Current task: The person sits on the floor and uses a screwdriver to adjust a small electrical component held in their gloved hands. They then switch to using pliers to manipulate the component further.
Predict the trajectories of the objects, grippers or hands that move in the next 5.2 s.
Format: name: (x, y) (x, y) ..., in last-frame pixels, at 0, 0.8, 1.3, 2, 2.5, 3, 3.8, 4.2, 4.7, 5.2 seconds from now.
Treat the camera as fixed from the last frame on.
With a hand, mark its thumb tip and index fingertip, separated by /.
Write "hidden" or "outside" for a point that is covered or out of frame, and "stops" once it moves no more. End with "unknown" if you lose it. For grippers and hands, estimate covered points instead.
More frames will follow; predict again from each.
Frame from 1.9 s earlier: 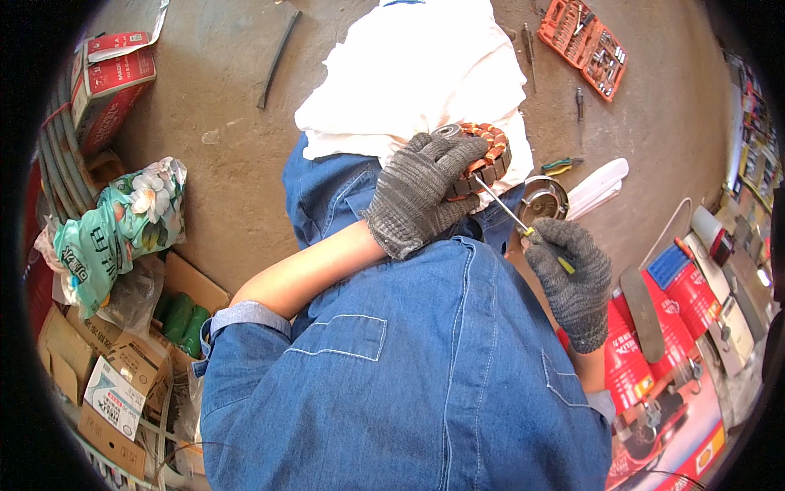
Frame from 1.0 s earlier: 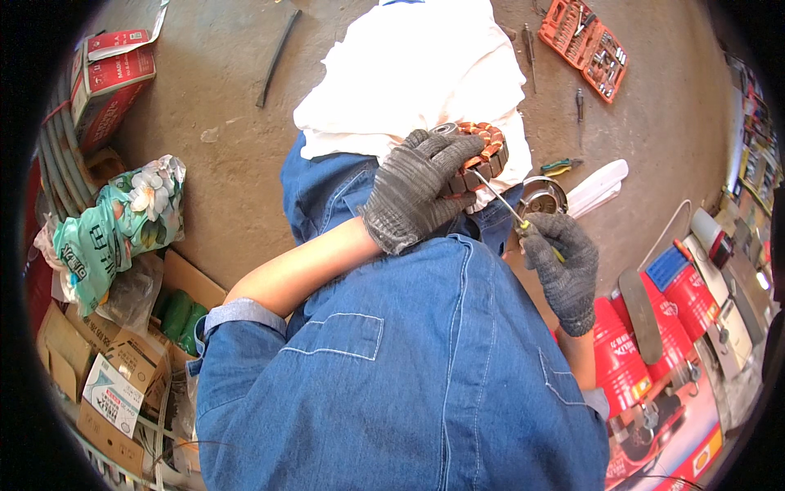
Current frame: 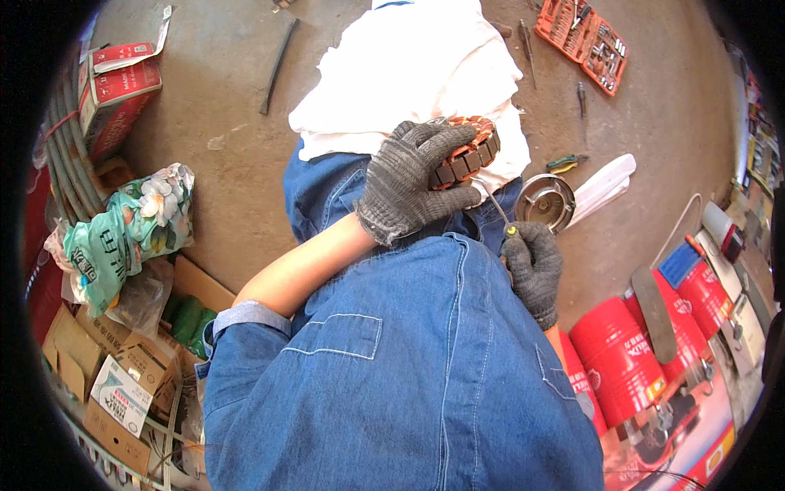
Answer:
round motor stator with copper windings: (460, 151) (461, 151) (460, 153) (458, 146) (459, 139) (459, 128) stops
hooked screwdriver with black and yellow handle: (510, 230) (497, 226) (504, 228) (488, 220) (483, 207) (480, 205) (491, 198) (492, 198) (493, 196) (502, 182)
left hand: (472, 199)/(468, 131) (467, 193)/(469, 131) (461, 212)/(466, 132) (464, 202)/(462, 123) (467, 193)/(463, 110) (469, 180)/(456, 101) stops
right hand: (507, 239)/(508, 235) (488, 237)/(493, 220) (499, 243)/(498, 223) (482, 242)/(482, 217) (479, 224)/(482, 195) (467, 218)/(475, 187) (486, 210)/(489, 180) (492, 211)/(492, 183) (489, 209)/(491, 182) (505, 200)/(499, 175)

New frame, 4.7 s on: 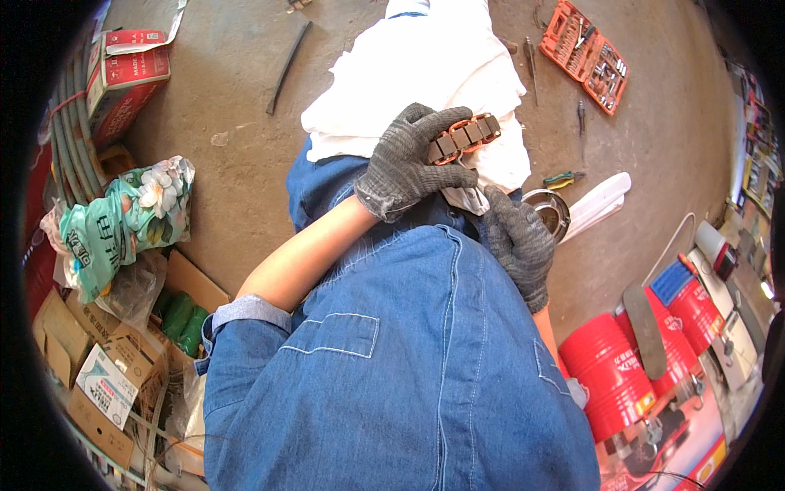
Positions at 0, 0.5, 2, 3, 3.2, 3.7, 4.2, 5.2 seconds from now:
round motor stator with copper windings: (462, 140) (463, 142) (469, 146) (481, 166) (467, 159) (468, 160) (463, 157) (461, 160)
hooked screwdriver with black and yellow handle: (493, 206) (503, 193) (502, 173) (572, 87) (565, 135) (507, 196) (586, 196) (529, 147)
left hand: (472, 187)/(462, 113) (471, 188)/(464, 113) (473, 175)/(474, 121) (482, 204)/(506, 160) (469, 198)/(486, 140) (475, 202)/(478, 142) (461, 191)/(463, 139) (435, 157)/(439, 148)
right hand: (489, 219)/(493, 192) (505, 211)/(500, 186) (495, 171)/(488, 163) (551, 64)/(532, 78) (538, 132)/(533, 126) (477, 181)/(480, 174) (563, 169)/(562, 164) (499, 134)/(492, 132)

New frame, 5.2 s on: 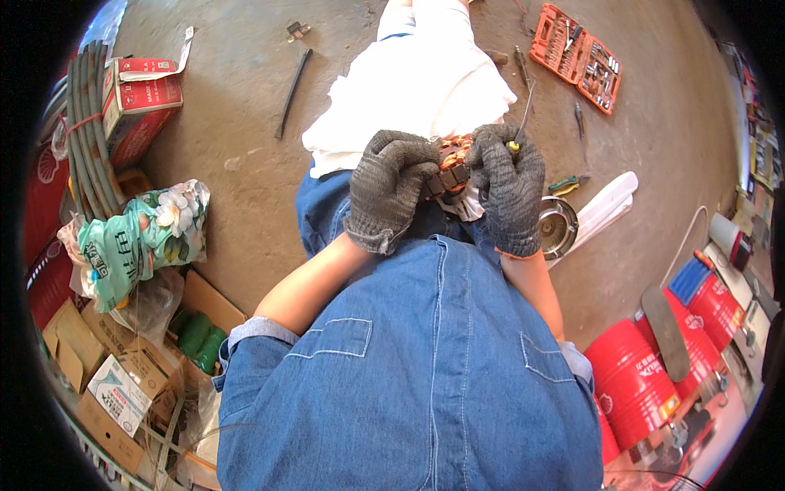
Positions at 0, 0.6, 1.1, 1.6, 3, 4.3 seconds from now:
round motor stator with copper windings: (450, 166) (443, 166) (431, 164) (423, 162) (433, 163) (427, 172)
hooked screwdriver with black and yellow handle: (514, 146) (527, 157) (486, 171) (471, 160) (473, 161) (484, 180)
left hand: (426, 165)/(429, 156) (414, 157)/(422, 145) (409, 170)/(430, 143) (387, 157)/(404, 143) (445, 138)/(450, 126) (368, 104)/(374, 108)
right hand: (483, 137)/(477, 136) (493, 147)/(494, 135) (466, 173)/(467, 132) (455, 169)/(453, 126) (449, 174)/(471, 117) (456, 193)/(471, 142)

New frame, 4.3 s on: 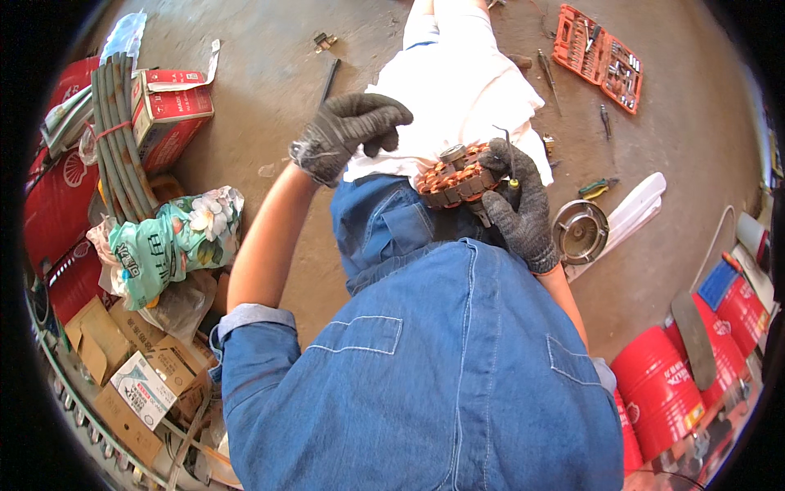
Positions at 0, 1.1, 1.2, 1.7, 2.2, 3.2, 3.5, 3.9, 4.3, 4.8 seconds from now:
round motor stator with copper windings: (457, 177) (469, 177) (469, 178) (474, 171) (470, 174) (464, 169) (471, 167) (468, 160) (471, 159) (466, 167)
hooked screwdriver with black and yellow handle: (513, 183) (516, 155) (518, 153) (522, 105) (552, 134) (499, 203) (530, 198) (514, 193) (496, 192) (515, 186)
left hand: (397, 112)/(403, 116) (472, 156)/(468, 144) (473, 158)/(469, 148) (464, 164)/(466, 154) (445, 171)/(456, 159) (455, 201)/(460, 163) (460, 204)/(461, 162) (458, 180)/(453, 167) (463, 179)/(455, 164) (468, 195)/(452, 138)
right hand: (486, 196)/(498, 146) (480, 155)/(484, 142) (488, 148)/(489, 141) (500, 105)/(505, 97) (530, 138)/(537, 120) (476, 193)/(483, 191) (500, 190)/(507, 190) (482, 193)/(486, 187) (471, 186)/(477, 168) (490, 176)/(492, 172)

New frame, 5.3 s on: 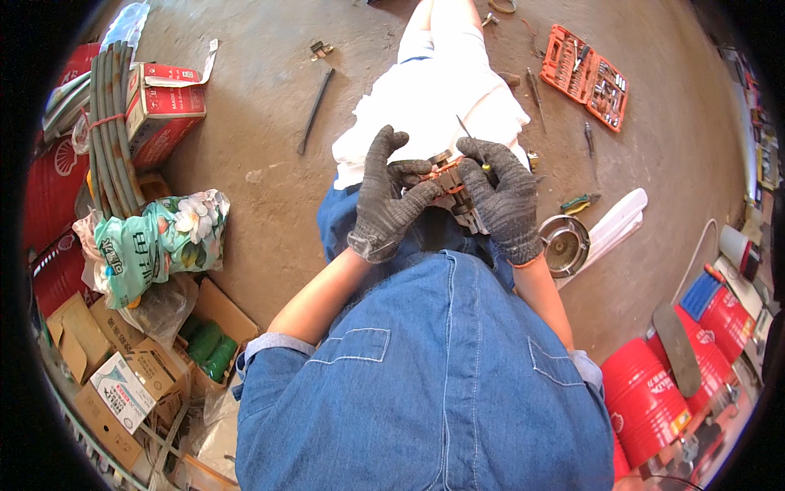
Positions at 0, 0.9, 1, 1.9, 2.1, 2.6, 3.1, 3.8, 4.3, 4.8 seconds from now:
round motor stator with copper windings: (448, 180) (448, 184) (448, 184) (442, 190) (444, 189) (452, 184) (454, 187) (449, 191) (462, 185) (464, 178)
hooked screwdriver with black and yellow handle: (486, 168) (485, 181) (485, 181) (492, 192) (493, 191) (502, 186) (499, 188) (496, 185) (541, 180) (538, 189)
left hand: (441, 187)/(409, 136) (432, 168)/(434, 165) (432, 167)/(434, 164) (441, 243)/(441, 241) (420, 200)/(421, 201) (449, 149)/(453, 143) (454, 151)/(456, 145) (455, 151)/(459, 148) (461, 166)/(464, 152) (475, 192)/(477, 183)
right hand: (469, 163)/(469, 147) (468, 176)/(468, 156) (468, 176)/(469, 156) (470, 185)/(472, 169) (471, 185)/(473, 170) (466, 190)/(474, 166) (457, 191)/(465, 172) (458, 186)/(462, 174) (512, 178)/(510, 171) (498, 192)/(506, 172)

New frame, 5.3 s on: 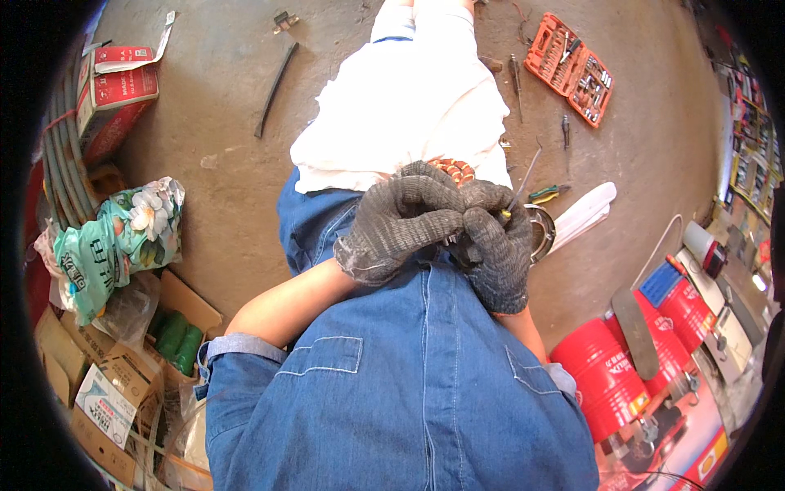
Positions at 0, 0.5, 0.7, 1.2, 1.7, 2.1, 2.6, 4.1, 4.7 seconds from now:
hooked screwdriver with black and yellow handle: (505, 214) (501, 206) (501, 206) (507, 211) (542, 232) (528, 260) (520, 254) (493, 229) (498, 222)
right hand: (465, 212)/(469, 196) (466, 205)/(467, 196) (470, 203)/(465, 195) (473, 212)/(474, 197) (520, 245)/(514, 237) (511, 303)/(497, 282) (506, 292)/(493, 272) (445, 234)/(459, 219) (457, 221)/(469, 208)

